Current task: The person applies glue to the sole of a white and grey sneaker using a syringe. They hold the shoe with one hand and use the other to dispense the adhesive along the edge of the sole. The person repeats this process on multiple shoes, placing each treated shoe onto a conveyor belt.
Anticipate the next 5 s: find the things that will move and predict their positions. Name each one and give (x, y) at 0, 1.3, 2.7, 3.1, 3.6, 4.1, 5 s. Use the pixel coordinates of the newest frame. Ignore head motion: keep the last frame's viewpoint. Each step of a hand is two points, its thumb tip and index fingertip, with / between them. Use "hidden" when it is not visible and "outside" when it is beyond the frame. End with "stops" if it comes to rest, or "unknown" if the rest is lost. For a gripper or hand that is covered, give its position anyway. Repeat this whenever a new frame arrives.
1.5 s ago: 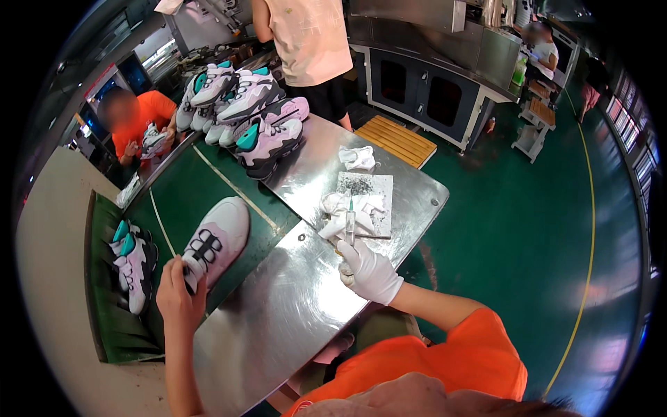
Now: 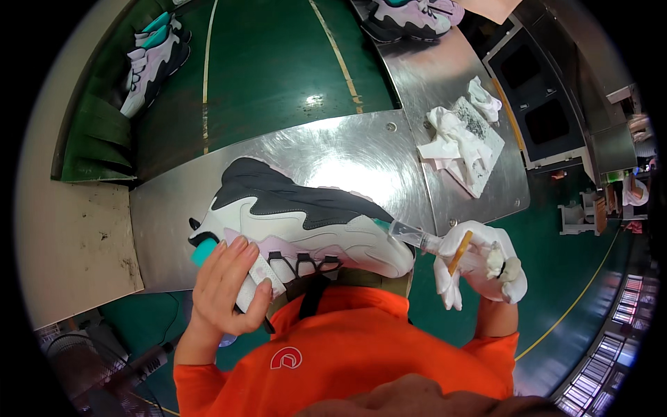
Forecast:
white, grey and lilac sneaker: (302, 229) (313, 231) (321, 221) (341, 183) (370, 164) (309, 179) (184, 185)
clear glue syringe: (419, 239) (449, 233) (442, 244) (415, 218) (396, 220) (428, 210) (168, 128)
left hand: (257, 282)/(264, 274) (281, 288)/(293, 284) (290, 282)/(305, 270) (284, 225)/(293, 178) (367, 176)/(380, 131) (402, 175)/(396, 160) (111, 143)/(128, 127)
right hand: (506, 304)/(441, 251) (506, 300)/(467, 239) (435, 350)/(440, 265) (396, 308)/(408, 241) (381, 304)/(387, 245) (438, 306)/(433, 231) (217, 160)/(197, 125)

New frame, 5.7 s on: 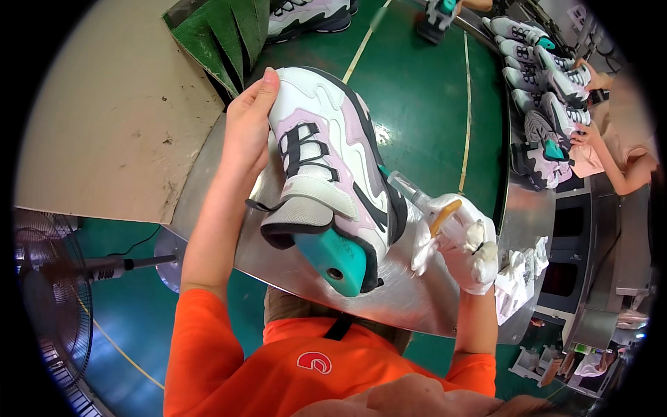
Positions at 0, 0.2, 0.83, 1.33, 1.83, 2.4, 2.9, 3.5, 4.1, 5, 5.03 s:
white, grey and lilac sneaker: (328, 177) (332, 173) (464, 302) (463, 290) (460, 274) (337, 26) (336, 29) (342, 23) stops
white, grey and lilac sneaker: hidden (444, 62) (444, 62) (444, 62) (444, 62) (444, 62) (444, 62) (467, 69) (382, 279) stops
clear glue syringe: (412, 193) (423, 202) (650, 246) (626, 273) (615, 229) (502, 295) (500, 293) (498, 289) (489, 333) (482, 326) (484, 324)
left hand: (269, 69)/(294, 79) (272, 72)/(294, 80) (542, 286)/(565, 176) (543, 279)/(570, 189) (541, 262)/(563, 189) outside (293, 26)/(281, 18) (439, 79)/(448, 51) (333, 310)/(347, 318) (337, 309)/(356, 312) (338, 310)/(358, 313)
right hand: (476, 267)/(423, 199) (487, 265)/(436, 204) (606, 301)/(646, 234) (600, 310)/(625, 259) (570, 241)/(601, 222) (471, 293)/(500, 289) (464, 301)/(495, 293) (472, 293)/(499, 282) (501, 377)/(488, 333) (507, 385)/(481, 334) (508, 384)/(482, 333)

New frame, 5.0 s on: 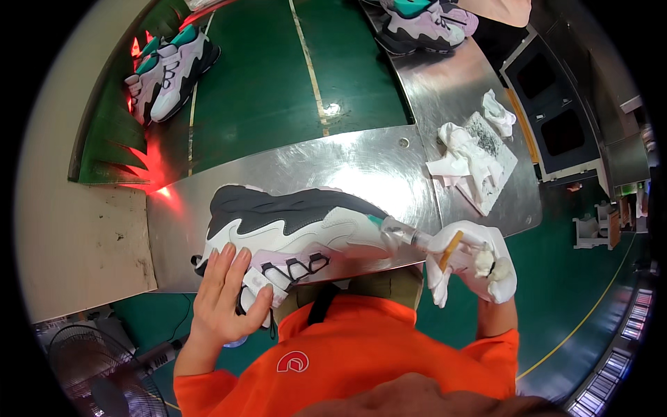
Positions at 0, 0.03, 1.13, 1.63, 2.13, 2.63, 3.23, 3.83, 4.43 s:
white, grey and lilac sneaker: (297, 238) (296, 239) (298, 236) (299, 236) (303, 217) (311, 182) (294, 186) (243, 226) (233, 190)
clear glue syringe: (407, 235) (412, 231) (432, 242) (431, 245) (418, 235) (392, 214) (393, 216) (285, 176) (211, 129)
left hand: (258, 286)/(263, 282) (259, 287)/(264, 282) (264, 293)/(269, 287) (269, 295)/(276, 288) (244, 284)/(269, 254) (246, 225)/(267, 156) (376, 181)/(376, 170) (198, 176)/(215, 104) (153, 140)/(172, 123)
right hand: (493, 301)/(430, 243) (495, 298)/(432, 242) (498, 307)/(439, 252) (491, 325)/(437, 257) (422, 342)/(422, 257) (375, 301)/(384, 236) (383, 297)/(389, 236) (425, 355)/(335, 205) (277, 174)/(236, 130)

